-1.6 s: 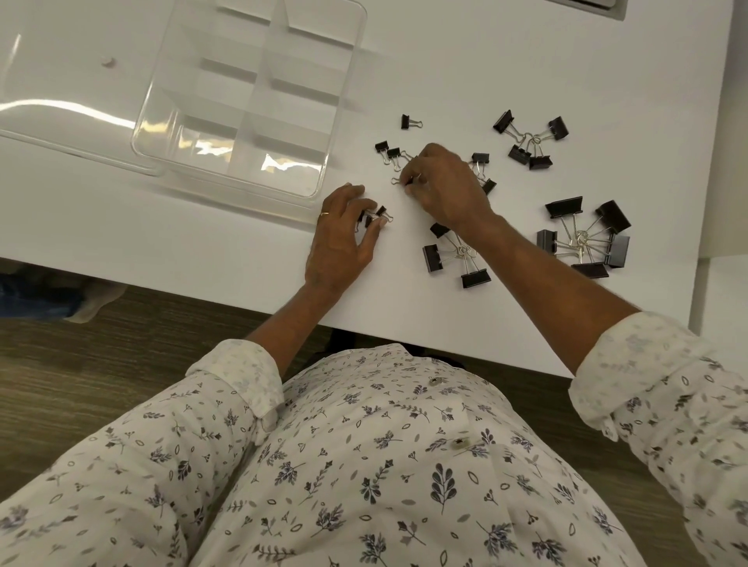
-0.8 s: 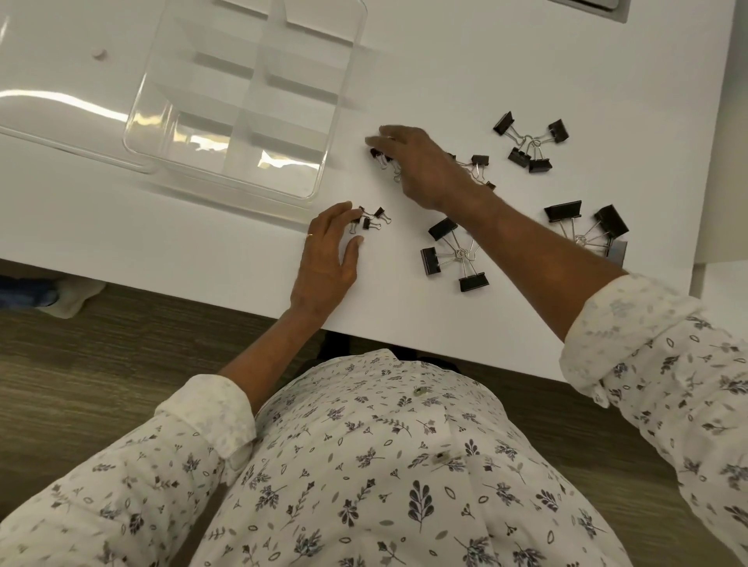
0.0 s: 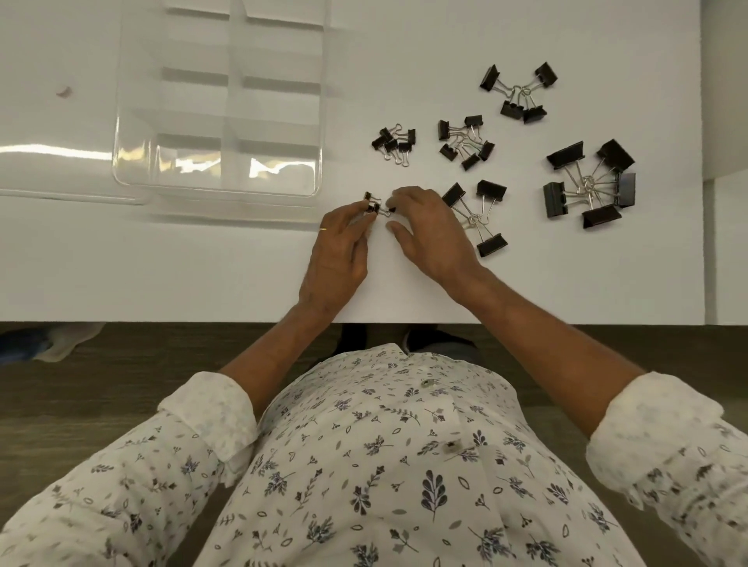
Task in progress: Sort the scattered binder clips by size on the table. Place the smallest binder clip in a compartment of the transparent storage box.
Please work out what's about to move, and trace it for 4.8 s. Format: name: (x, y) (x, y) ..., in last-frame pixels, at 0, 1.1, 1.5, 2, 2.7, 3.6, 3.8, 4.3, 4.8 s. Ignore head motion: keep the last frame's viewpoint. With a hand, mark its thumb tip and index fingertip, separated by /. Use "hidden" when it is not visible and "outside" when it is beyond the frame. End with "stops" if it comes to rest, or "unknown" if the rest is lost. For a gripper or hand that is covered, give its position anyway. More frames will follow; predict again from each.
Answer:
tiny black binder clip: (390, 209) (386, 229) (387, 226) (385, 211) (381, 186) (308, 178) stops
tiny black binder clip: (373, 207) (361, 234) (355, 236) (353, 234) hidden (276, 168) stops
left hand: (359, 234)/(366, 211) (368, 245)/(365, 224) (364, 247)/(360, 238) (369, 247)/(360, 235) (362, 230)/(347, 219) (236, 127)/(249, 144) (239, 121)/(254, 137) (342, 141)/(347, 128) (377, 173)/(384, 132)
right hand: (395, 225)/(392, 202) (400, 231)/(391, 214) (392, 236)/(381, 222) (403, 238)/(384, 230) (389, 205)/(389, 191) (306, 124)/(291, 112) (334, 126)/(320, 108) (431, 173)/(410, 154) (429, 181)/(408, 171)

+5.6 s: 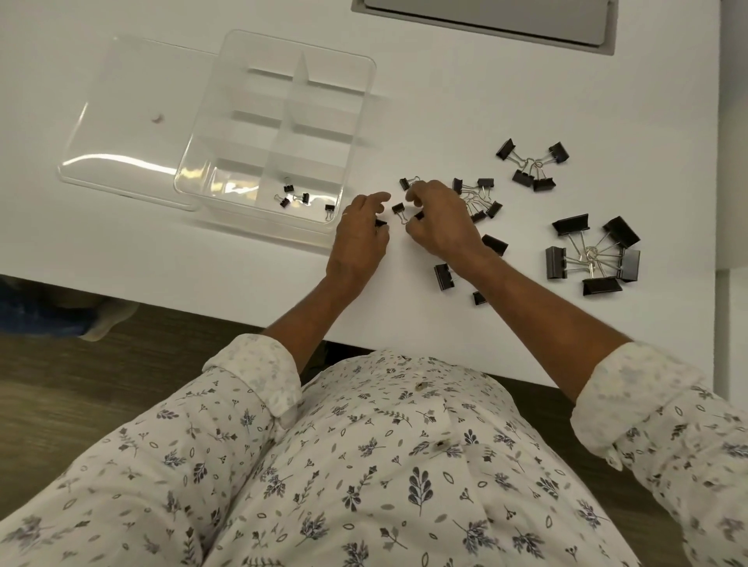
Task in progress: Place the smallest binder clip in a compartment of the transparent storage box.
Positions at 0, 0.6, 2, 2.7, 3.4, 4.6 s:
small black binder clip: (381, 223) (372, 240) (367, 252) (408, 285) (395, 236) (315, 134)
small black binder clip: (418, 216) (410, 218) (414, 215) (436, 202) (448, 238) (328, 162)
left hand: (381, 230)/(386, 200) (379, 248)/(383, 228) (364, 224)/(383, 228) (410, 262)/(400, 250) (382, 222)/(395, 236) (306, 98)/(313, 95)
right hand: (418, 220)/(410, 200) (410, 225)/(406, 217) (410, 223)/(411, 215) (439, 200)/(429, 197) (448, 229)/(442, 227) (406, 90)/(389, 92)

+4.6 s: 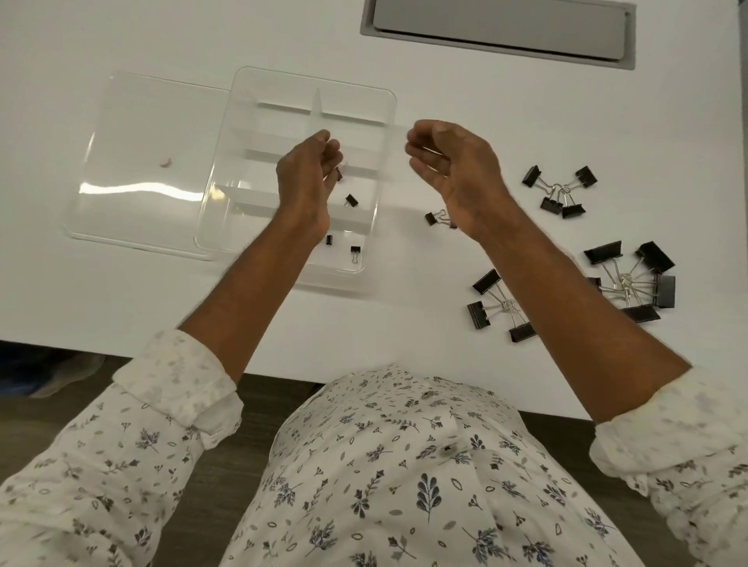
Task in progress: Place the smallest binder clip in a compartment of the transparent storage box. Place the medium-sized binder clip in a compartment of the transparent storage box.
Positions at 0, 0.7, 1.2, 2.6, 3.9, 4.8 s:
small black binder clip: (431, 219) (430, 220) (429, 221) (324, 189) stops
small black binder clip: hidden (446, 224) (444, 206) (347, 168) stops
large black binder clip: (479, 314) (479, 314) (479, 314) (479, 314) (468, 306) (358, 141)
large black binder clip: (521, 332) (521, 332) (521, 332) (521, 332) (526, 315) (417, 151)
left hand: (333, 145)/(341, 142) (425, 231)/(432, 228) (420, 212)/(425, 208) (475, 268)/(475, 256) (465, 311)/(469, 305) (350, 133)/(361, 142)
right hand: (441, 134)/(421, 135) (450, 234)/(449, 227) (450, 211)/(449, 207) (553, 259)/(548, 246) (544, 307)/(522, 303) (427, 140)/(413, 144)

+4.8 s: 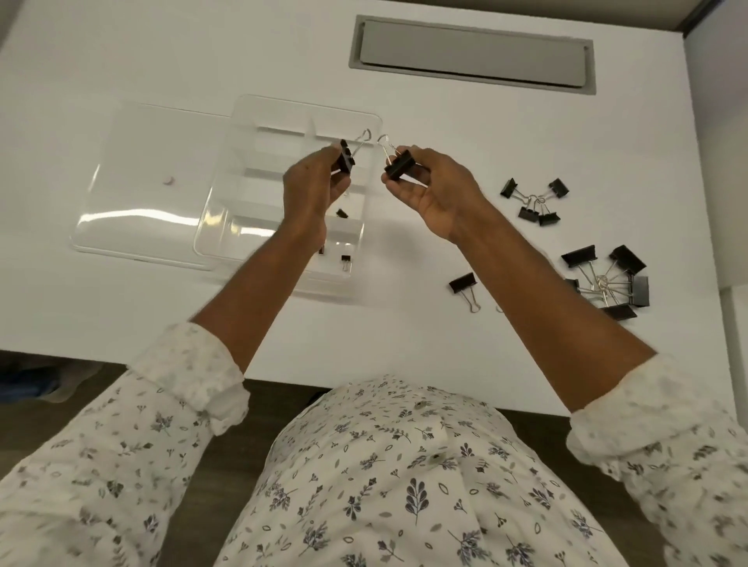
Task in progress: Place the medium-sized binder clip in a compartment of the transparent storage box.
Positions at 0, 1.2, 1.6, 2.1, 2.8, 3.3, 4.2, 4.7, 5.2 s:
large black binder clip: (346, 157) (333, 147) stops
large black binder clip: (400, 165) (320, 169) stops
large black binder clip: (463, 284) (463, 284) (466, 285) (460, 292) (452, 242) (345, 143) (349, 155) stops
large black binder clip: (505, 281) (505, 281) (505, 280) (499, 294) (496, 263) (404, 176) (345, 140) stops
left hand: (337, 148)/(347, 155) (436, 226)/(439, 214) (443, 293)/(471, 274) (456, 299)/(464, 277) (446, 243)/(447, 244) (344, 147)/(340, 146) (358, 162)/(364, 153) (450, 236)/(455, 220) (469, 265)/(465, 248)
right hand: (407, 153)/(395, 157) (490, 223)/(479, 214) (513, 283)/(515, 258) (503, 304)/(507, 279) (505, 249)/(505, 248) (403, 168)/(401, 167) (413, 166)/(410, 158) (503, 242)/(497, 228) (492, 291)/(492, 274)

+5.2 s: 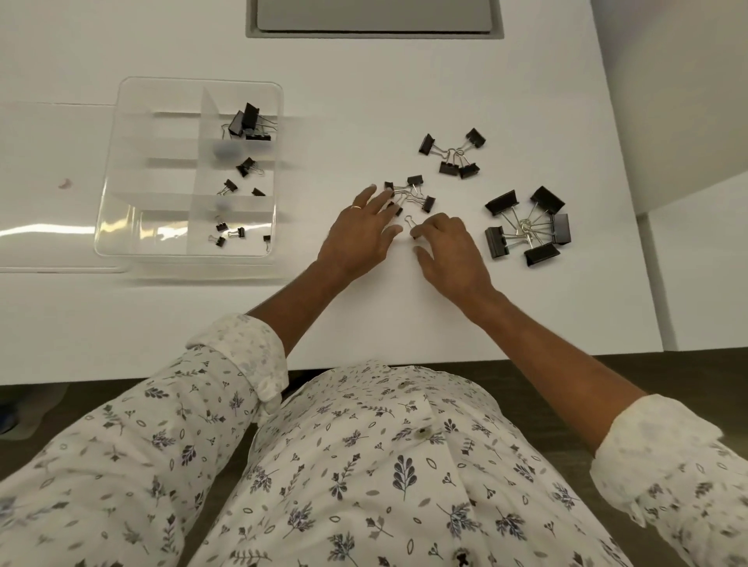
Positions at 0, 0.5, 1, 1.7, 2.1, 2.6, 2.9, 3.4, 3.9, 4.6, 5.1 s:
medium black binder clip: (397, 210) (381, 239) (380, 236) (375, 236) (361, 203) (269, 161) (181, 124) (169, 119) stops
medium black binder clip: (415, 229) (418, 233) (421, 236) (408, 223) (401, 216) (309, 163) (211, 117) (180, 135) stops
medium black binder clip: (428, 203) (429, 220) (435, 228) (419, 222) (406, 208) (312, 155) (216, 107) (194, 123) stops
medium black binder clip: (415, 181) (415, 181) (415, 181) (415, 181) (415, 181) (415, 181) (415, 181) (415, 181) (414, 182) (413, 183) (426, 203)
left hand: (393, 228)/(390, 211) (383, 250)/(380, 246) (382, 245)/(381, 232) (386, 240)/(380, 232) (363, 201)/(366, 205) (247, 154)/(256, 155) (148, 100)/(161, 113) (114, 85)/(130, 95) (247, 114)/(257, 113) (386, 205)/(384, 180) (384, 209)/(385, 204)
right hand: (420, 250)/(418, 233) (426, 229)/(428, 205) (434, 236)/(435, 217) (423, 225)/(428, 221) (407, 202)/(399, 203) (286, 141)/(280, 145) (171, 61)/(165, 91) (169, 43)/(163, 71) (309, 108)/(298, 109) (423, 207)/(415, 177) (432, 212)/(421, 192)

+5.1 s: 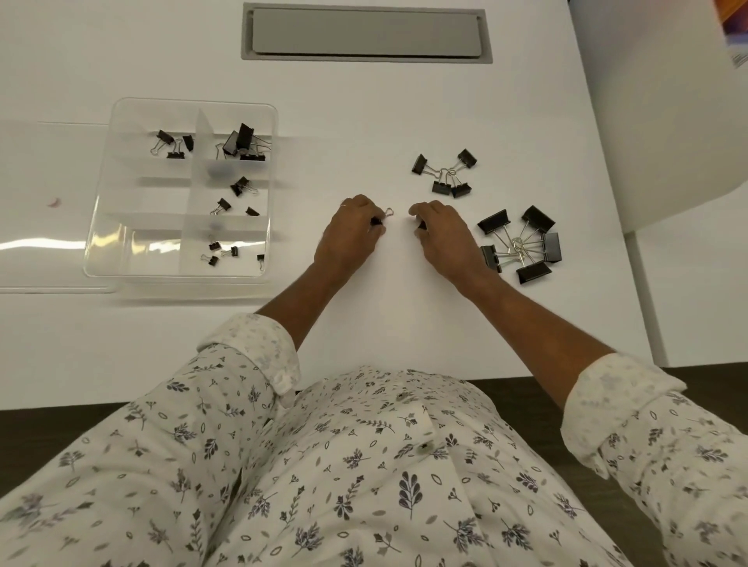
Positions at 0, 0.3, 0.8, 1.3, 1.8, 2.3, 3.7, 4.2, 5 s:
medium black binder clip: (378, 220) (359, 214) (269, 147) (149, 117) (161, 126) (172, 134) stops
medium black binder clip: (420, 221) (415, 209) (306, 157) (179, 109) (178, 130) (176, 147) stops
mid-large black binder clip: (442, 188) (442, 188) (442, 188) (442, 188) (442, 188) (442, 188) hidden (397, 195) (219, 178)
mid-large black binder clip: (460, 189) (460, 189) (460, 189) (460, 189) (460, 189) (460, 189) (453, 197) (442, 194) (264, 173)
left hand: (378, 228)/(378, 223) (364, 216)/(363, 209) (250, 149)/(257, 150) (118, 111)/(121, 123) (132, 105)/(150, 131) (274, 140)/(281, 133) (432, 214)/(421, 209) (394, 186)/(396, 180) (196, 175)/(201, 160)
right hand: (425, 230)/(414, 212) (406, 213)/(406, 200) (300, 157)/(289, 148) (136, 84)/(137, 84) (184, 99)/(176, 91) (315, 141)/(307, 129) (451, 202)/(454, 193) (456, 192)/(443, 188) (269, 166)/(260, 167)

